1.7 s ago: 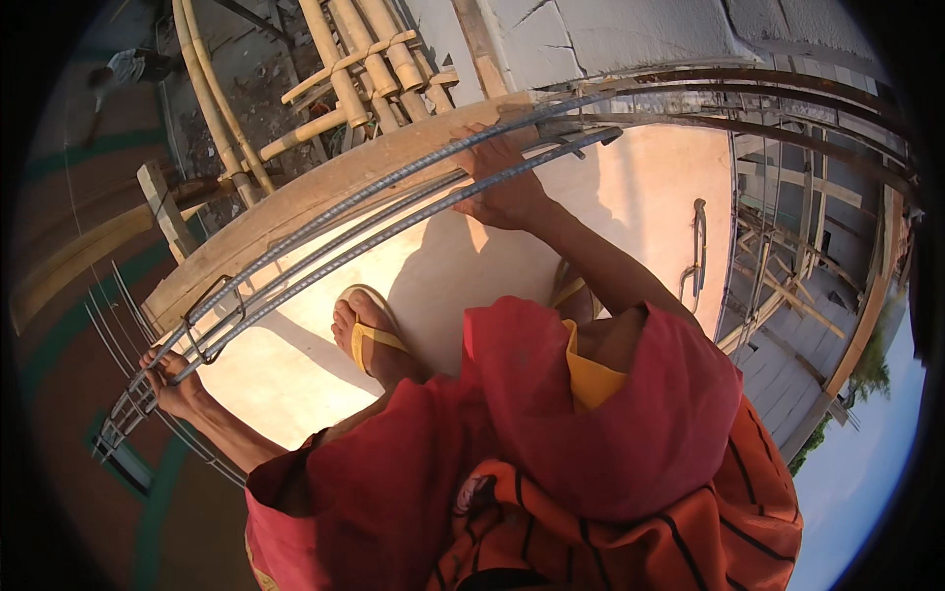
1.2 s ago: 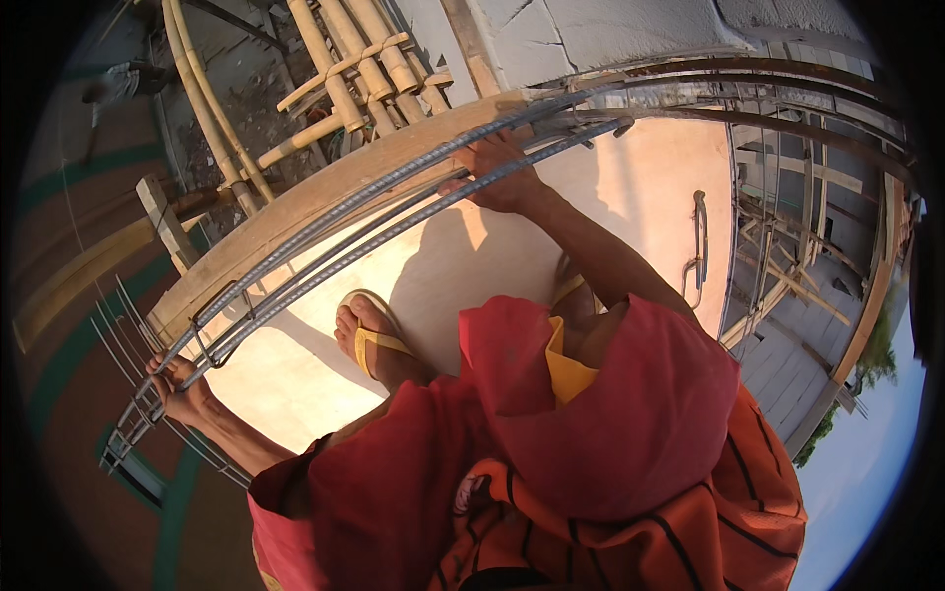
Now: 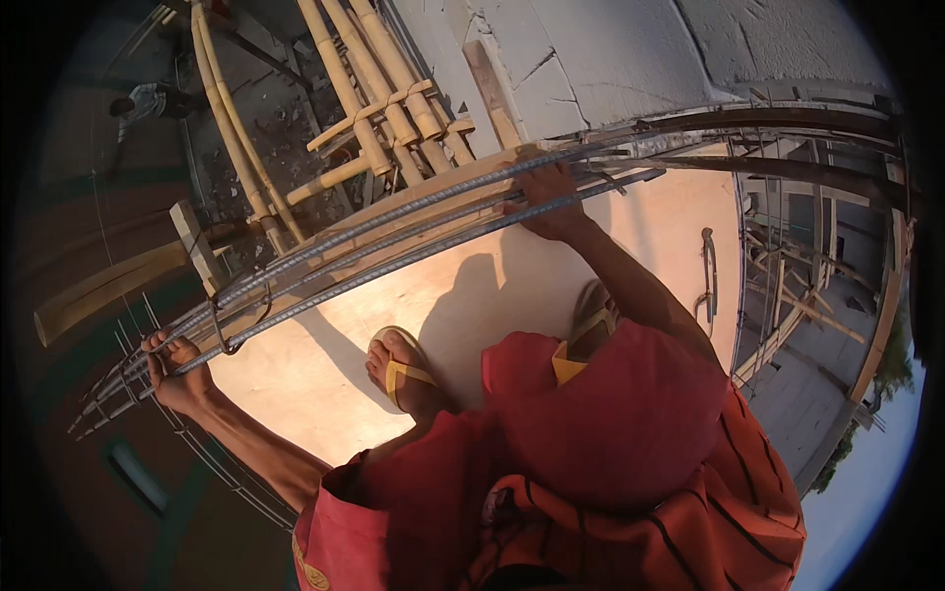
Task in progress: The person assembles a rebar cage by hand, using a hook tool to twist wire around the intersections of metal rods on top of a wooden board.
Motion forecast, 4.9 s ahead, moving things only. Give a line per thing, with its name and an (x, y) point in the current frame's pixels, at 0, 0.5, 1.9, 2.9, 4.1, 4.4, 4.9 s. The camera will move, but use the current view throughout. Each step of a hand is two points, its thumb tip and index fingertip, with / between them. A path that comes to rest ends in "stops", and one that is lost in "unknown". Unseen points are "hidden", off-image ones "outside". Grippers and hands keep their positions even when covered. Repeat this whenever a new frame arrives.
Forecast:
long steel rebar cage: (408, 233) (425, 223) (460, 231) (464, 203) (458, 228) (444, 222) (467, 215)
left hand: (155, 339)/(153, 330) (156, 330)/(155, 320) (156, 331)/(156, 326) (153, 328)/(154, 325) (171, 338)/(171, 334) (175, 329)/(176, 325) (227, 309)/(230, 297)
right hand: (513, 206)/(521, 173) (504, 219)/(508, 180) (641, 217)/(674, 175) (682, 184)/(685, 169) (664, 160)/(650, 149) (641, 204)/(634, 196) (478, 247)/(447, 204)

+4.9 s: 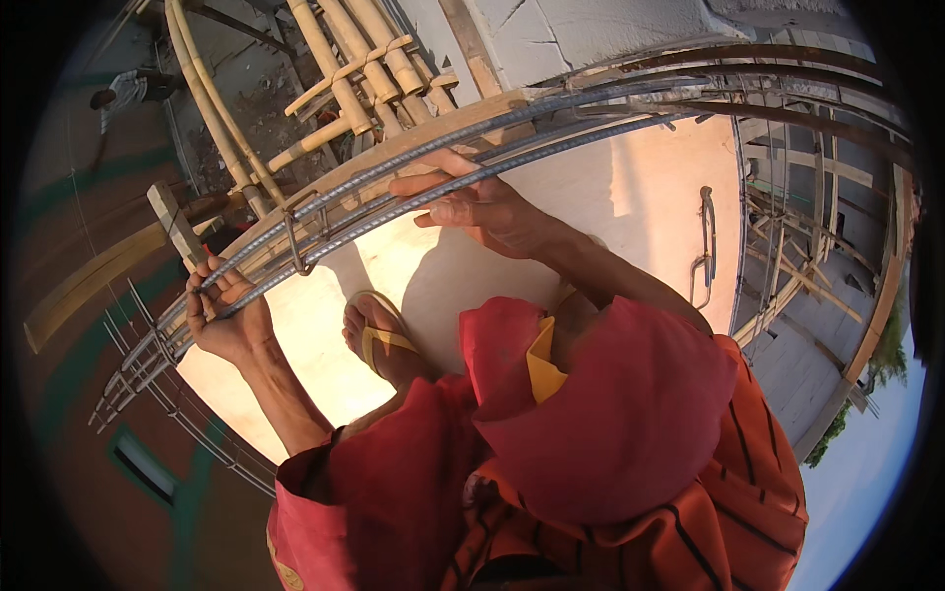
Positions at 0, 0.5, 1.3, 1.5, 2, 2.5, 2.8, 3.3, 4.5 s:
long steel rebar cage: (431, 170) (391, 185) (441, 164) (452, 164) (344, 240) (483, 143) (490, 165) (504, 151) (513, 145)
left hand: (191, 292)/(192, 279) (219, 337)/(225, 319) (127, 345)/(121, 327) (139, 347)/(133, 340) (147, 356)/(136, 350) (147, 353)/(144, 348) (167, 358)/(165, 352) (165, 328)/(164, 324) (161, 331)/(162, 328)
right hand: (437, 204)/(407, 158) (428, 154)/(400, 154) (431, 184)/(402, 148) (467, 169)/(443, 133) (504, 164)/(486, 119) (540, 135)/(518, 95) (543, 155)/(522, 117) (568, 136)/(552, 100) (573, 133)/(560, 102)

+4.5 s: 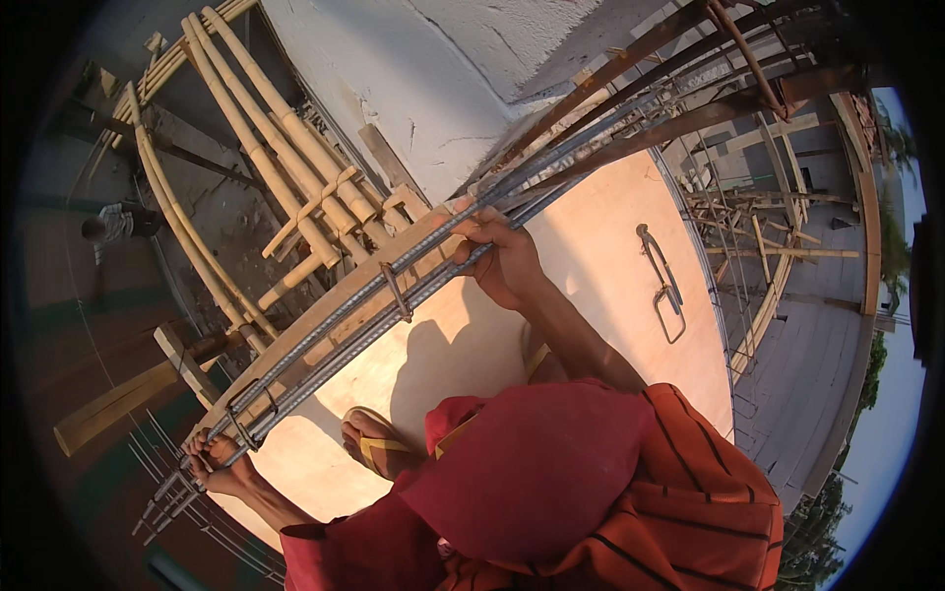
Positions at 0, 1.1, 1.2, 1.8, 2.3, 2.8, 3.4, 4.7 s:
long steel rebar cage: (437, 257) (426, 254) (424, 251) (460, 238) (413, 249) (414, 248) (413, 251) (451, 238)
right hand: (476, 232)/(459, 208) (596, 191)/(576, 184) (604, 162)/(585, 152) (619, 112)/(594, 102) (571, 131)/(565, 135) (529, 147)/(531, 151) (528, 155)/(530, 156) (625, 117)/(624, 114)

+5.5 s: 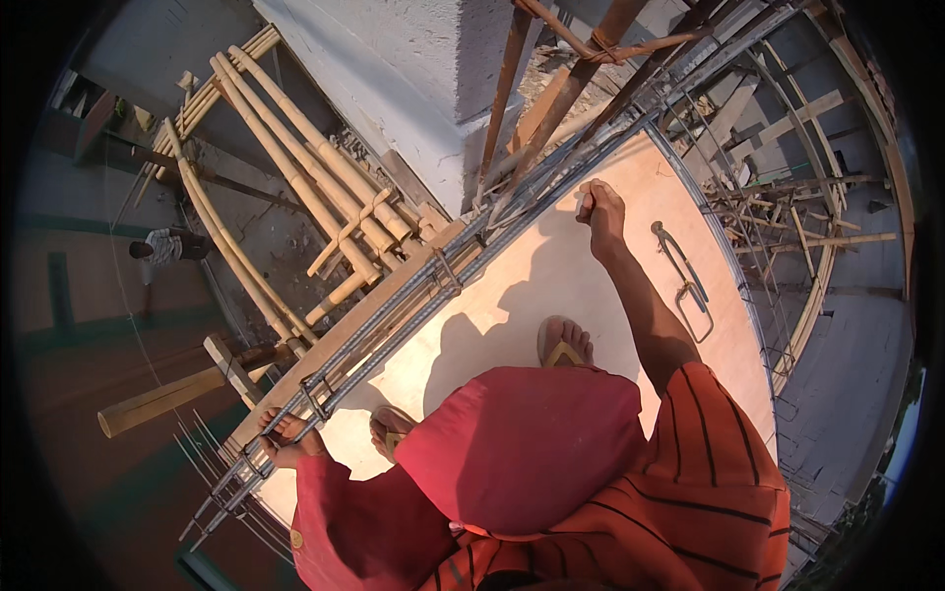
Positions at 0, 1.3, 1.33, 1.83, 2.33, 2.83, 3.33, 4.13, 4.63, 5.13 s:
long steel rebar cage: (450, 269) (480, 268) (476, 266) (497, 263) (477, 277) (473, 270) (493, 256) (481, 231) stops
left hand: (261, 432)/(261, 422) (269, 475)/(276, 443) (272, 479)/(280, 446) (243, 495)/(242, 472) (229, 471)/(224, 459) (232, 474)/(226, 460) (233, 463)/(227, 447) (223, 466)/(217, 441) (468, 370)/(435, 330) (608, 214)/(610, 193)
right hand: (597, 184)/(584, 192) (416, 326)/(375, 321) (413, 329)/(374, 324) (437, 327)/(390, 315) (417, 334)/(376, 328) (422, 325)/(375, 321) (431, 318)/(376, 305) (560, 262)/(553, 259) (630, 152)/(636, 151) (629, 151)/(634, 154)

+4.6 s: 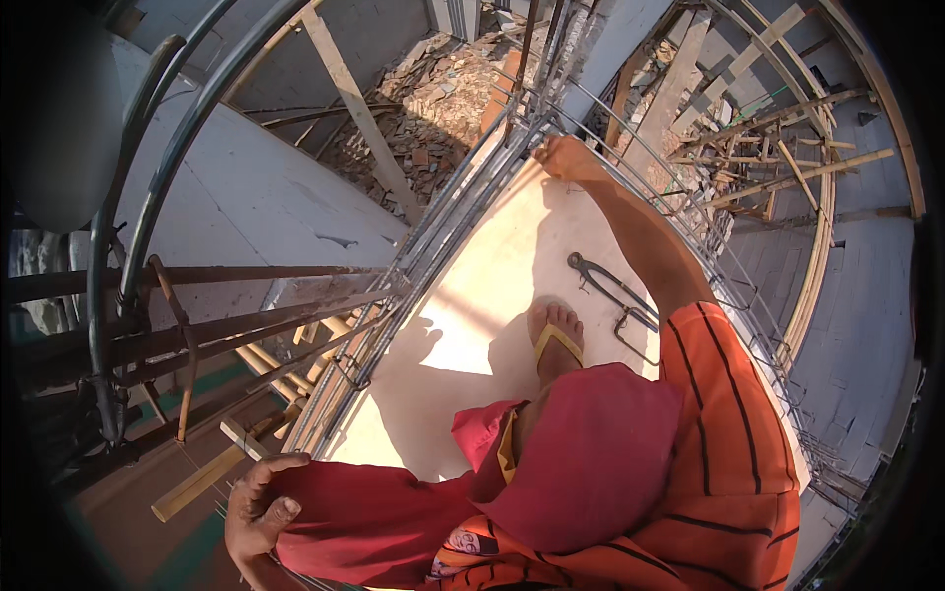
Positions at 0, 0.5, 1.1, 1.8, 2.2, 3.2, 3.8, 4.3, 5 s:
long steel rebar cage: (399, 295) (399, 295) (397, 301) (395, 301) (395, 294) (397, 291) (393, 290) (403, 280) (408, 265)
left hand: (297, 505)/(296, 466) (494, 263)/(494, 236) (480, 230)/(459, 223) (470, 218)/(467, 224) (473, 223)/(462, 223) (482, 215)/(472, 225) (440, 211)/(425, 218) (462, 184)/(459, 207) (457, 183)/(455, 204)
right hand: (532, 159)/(543, 152) (527, 161)/(538, 160) (530, 154)/(539, 160) (548, 150)/(539, 143) (542, 154)/(533, 149) (543, 164)/(554, 164) (533, 150)/(540, 166) (564, 126)/(569, 142) (559, 133)/(564, 135)

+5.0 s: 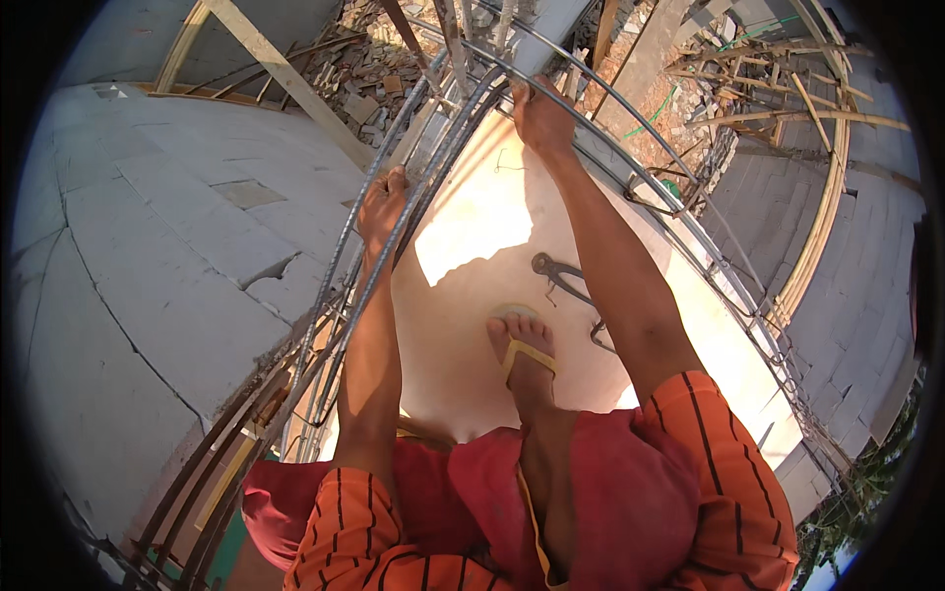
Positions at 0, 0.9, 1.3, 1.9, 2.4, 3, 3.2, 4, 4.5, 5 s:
long steel rebar cage: (340, 303) (336, 322) (340, 304) (338, 308) (333, 321) stops
black steel pincers: (573, 282) (573, 282) (573, 282) (573, 282) (576, 283) (582, 247) (583, 207) (606, 114) (654, 181) (502, 117)
left hand: (393, 168)/(398, 189) (475, 165)/(473, 143) (443, 152)/(435, 141) (437, 150)/(436, 147) (354, 107)/(350, 98) (398, 119)/(390, 102) (480, 148)/(452, 107) (426, 129)/(435, 107) (357, 133)/(360, 121) (388, 136)/(373, 118)
right hand: (519, 84)/(527, 84) (578, 79)/(591, 57) (608, 46)/(624, 22) (711, 2)/outside (589, 327)/(602, 277) (591, 286)/(602, 271) (573, 262)/(585, 253) (575, 226)/(614, 173) (551, 227)/(581, 180) (517, 214)/(529, 154)

